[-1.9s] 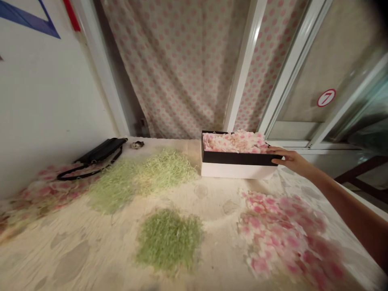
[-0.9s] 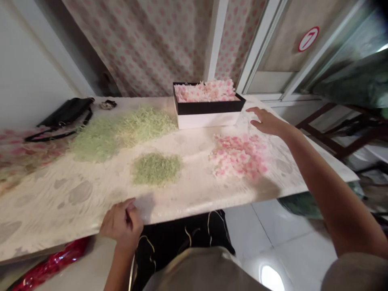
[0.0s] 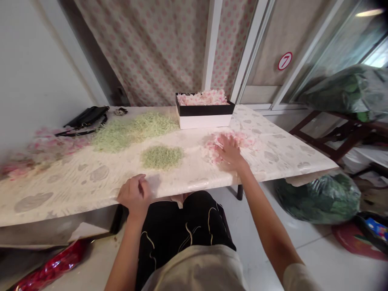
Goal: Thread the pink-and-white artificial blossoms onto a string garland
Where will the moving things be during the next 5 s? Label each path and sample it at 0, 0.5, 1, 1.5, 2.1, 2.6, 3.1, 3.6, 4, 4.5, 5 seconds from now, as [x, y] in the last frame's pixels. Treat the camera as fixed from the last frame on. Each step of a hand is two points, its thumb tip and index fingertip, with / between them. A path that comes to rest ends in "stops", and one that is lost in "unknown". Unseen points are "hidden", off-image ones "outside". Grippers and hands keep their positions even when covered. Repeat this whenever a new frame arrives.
pile of loose pink-and-white blossoms: [223, 146] [214, 144] [212, 137] [216, 135] [213, 131] [213, 129] [214, 128] [212, 127] [211, 127] [211, 128] [210, 125]
left hand: [145, 174]/[141, 173] [145, 175]/[143, 176] [230, 160]/[235, 158] [211, 133]/[212, 130] [213, 144]/[215, 141] [209, 125]/[208, 126] [210, 144]/[209, 147] [205, 139]/[205, 142] [197, 133]/[198, 136] [198, 125]/[193, 130] [199, 140]/[198, 142]
right hand: [218, 146]/[222, 137] [216, 127]/[213, 120] [229, 137]/[229, 132] [220, 119]/[217, 114] [218, 142]/[215, 132] [227, 124]/[223, 123] [226, 142]/[223, 147] [221, 148]/[219, 153] [230, 167]/[222, 160] [244, 170]/[236, 158] [241, 148]/[240, 148]

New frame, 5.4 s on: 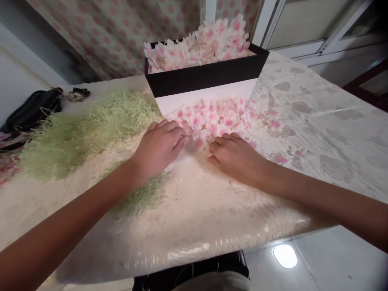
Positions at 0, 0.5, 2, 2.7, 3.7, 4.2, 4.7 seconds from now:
pink-and-white fabric blossom: hidden hidden [207, 177] [206, 194] [181, 233] outside outside
left hand: [184, 139]/[186, 139] [179, 149]/[186, 139] [204, 178]/[204, 190] [201, 190]/[203, 207] [181, 230]/[183, 241] outside outside
right hand: [214, 152]/[214, 154] [216, 152]/[215, 156] [232, 173]/[220, 175] [206, 188]/[213, 204] [182, 236]/[178, 241] outside outside

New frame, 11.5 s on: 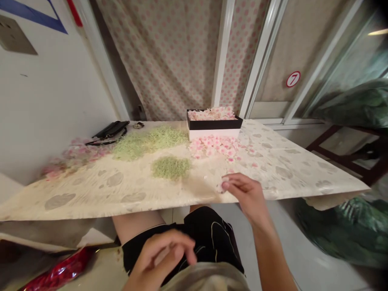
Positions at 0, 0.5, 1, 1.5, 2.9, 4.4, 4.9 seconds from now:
pink-and-white fabric blossom: hidden [195, 230] [189, 225] [194, 228] [197, 231] [195, 229] [196, 215]
pink-and-white fabric blossom: hidden [226, 173] [232, 170] [236, 174] [199, 236] [191, 224] [196, 209]
left hand: [188, 238]/[193, 237] [191, 226]/[192, 232] [186, 223]/[187, 226] [192, 225]/[192, 226] [193, 236]/[193, 219] [196, 231]/[191, 213] [194, 214]/[189, 206]
right hand: [225, 180]/[226, 177] [219, 201]/[217, 198] [232, 169]/[234, 166] [237, 169]/[236, 166] [204, 242]/[205, 240] [199, 230]/[194, 211] [206, 215]/[205, 200]

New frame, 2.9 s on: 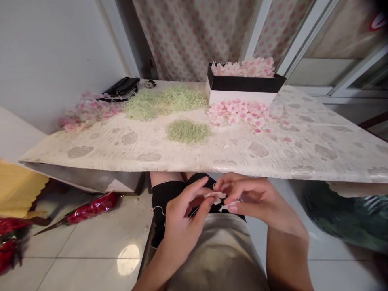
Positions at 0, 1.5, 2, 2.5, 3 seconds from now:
pink-and-white fabric blossom: [216, 196] [214, 194] [214, 181] [191, 171] [186, 179]
pink-and-white fabric blossom: [229, 204] [214, 188] [218, 174] [196, 166] [187, 175]
left hand: [210, 199]/[213, 184] [214, 196]/[210, 177] [211, 179]/[207, 171] [190, 170]/[181, 166] [183, 178]/[174, 174]
right hand: [227, 209]/[230, 207] [218, 195]/[213, 175] [225, 182]/[226, 167] [205, 140]/[206, 140] [211, 136]/[209, 135]

